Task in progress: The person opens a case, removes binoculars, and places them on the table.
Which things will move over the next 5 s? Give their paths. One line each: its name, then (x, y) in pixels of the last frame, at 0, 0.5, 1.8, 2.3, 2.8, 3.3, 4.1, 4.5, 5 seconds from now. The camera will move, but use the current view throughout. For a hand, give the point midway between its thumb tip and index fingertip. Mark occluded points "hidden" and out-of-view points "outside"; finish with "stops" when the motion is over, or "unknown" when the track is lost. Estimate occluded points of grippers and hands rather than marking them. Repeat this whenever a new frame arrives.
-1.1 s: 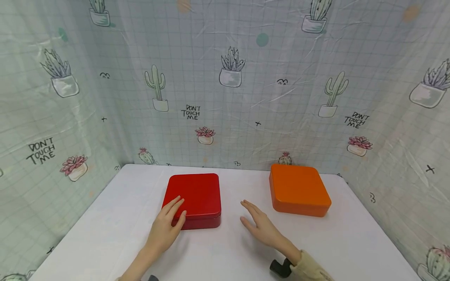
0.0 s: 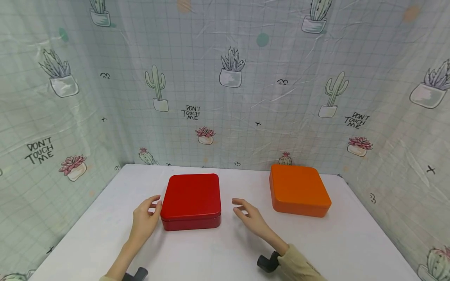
red square case lid: (191, 196) (191, 196) (191, 196) (192, 195) (192, 196) (192, 195) (192, 192) (195, 192) (200, 191)
left hand: (158, 201) (158, 204) (158, 210) (159, 211) (159, 211) (160, 210) (160, 208) (162, 208) (167, 205)
right hand: (231, 205) (227, 204) (221, 204) (219, 205) (219, 206) (219, 205) (218, 205) (221, 205) (228, 205)

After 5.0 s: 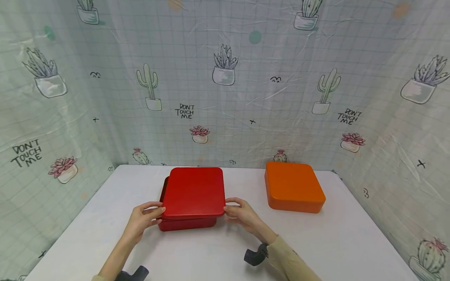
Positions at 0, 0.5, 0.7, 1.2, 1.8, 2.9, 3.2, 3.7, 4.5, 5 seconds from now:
red square case lid: (195, 191) (202, 192) (206, 193) (211, 195) (218, 197) (234, 196) (237, 197) (240, 200) (244, 203) (245, 207)
left hand: (161, 206) (168, 206) (171, 207) (177, 209) (183, 211) (200, 210) (204, 210) (208, 212) (211, 214) (211, 215)
right hand: (223, 205) (231, 207) (234, 209) (240, 211) (247, 213) (265, 211) (269, 211) (273, 212) (276, 215) (275, 216)

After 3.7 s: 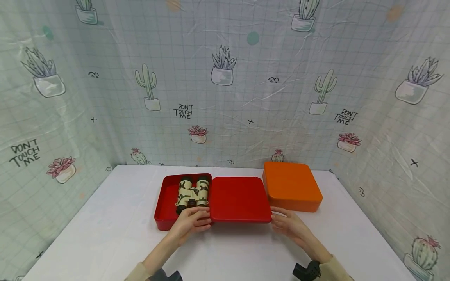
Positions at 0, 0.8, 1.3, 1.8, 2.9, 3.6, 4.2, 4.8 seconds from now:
red square case lid: (239, 198) (243, 202) (244, 205) (243, 207) (243, 211) stops
left hand: (207, 211) (210, 212) (210, 214) (211, 216) (210, 219) (210, 220) (210, 220) (206, 218)
right hand: (271, 211) (274, 214) (273, 215) (274, 218) (278, 219) (279, 219) (279, 217) (274, 216)

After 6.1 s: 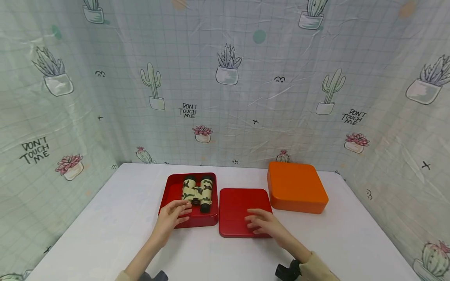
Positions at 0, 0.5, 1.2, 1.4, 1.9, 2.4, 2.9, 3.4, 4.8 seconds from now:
left hand: (184, 205) (175, 196) (180, 192) (183, 191) (190, 193) (193, 195) (193, 197) (197, 197) (196, 200)
right hand: (248, 215) (235, 216) (220, 214) (218, 215) (211, 219) (211, 223) stops

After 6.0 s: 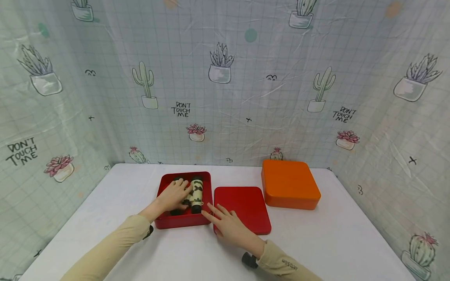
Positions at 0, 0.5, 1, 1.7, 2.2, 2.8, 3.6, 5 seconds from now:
camouflage binoculars: (188, 194) (186, 193) (183, 190) (169, 190) (161, 192) (149, 193) (136, 194) (138, 201)
left hand: (189, 198) (187, 195) (184, 192) (170, 193) (162, 195) (149, 195) (135, 197) (138, 204)

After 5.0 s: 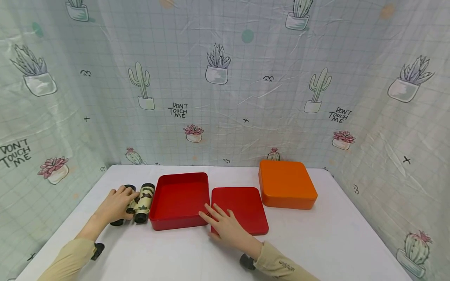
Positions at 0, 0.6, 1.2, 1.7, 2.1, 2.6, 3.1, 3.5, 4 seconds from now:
left hand: (134, 206) (133, 207) (133, 207) (132, 206) (132, 207) (132, 206) (140, 204) (149, 204) (169, 207)

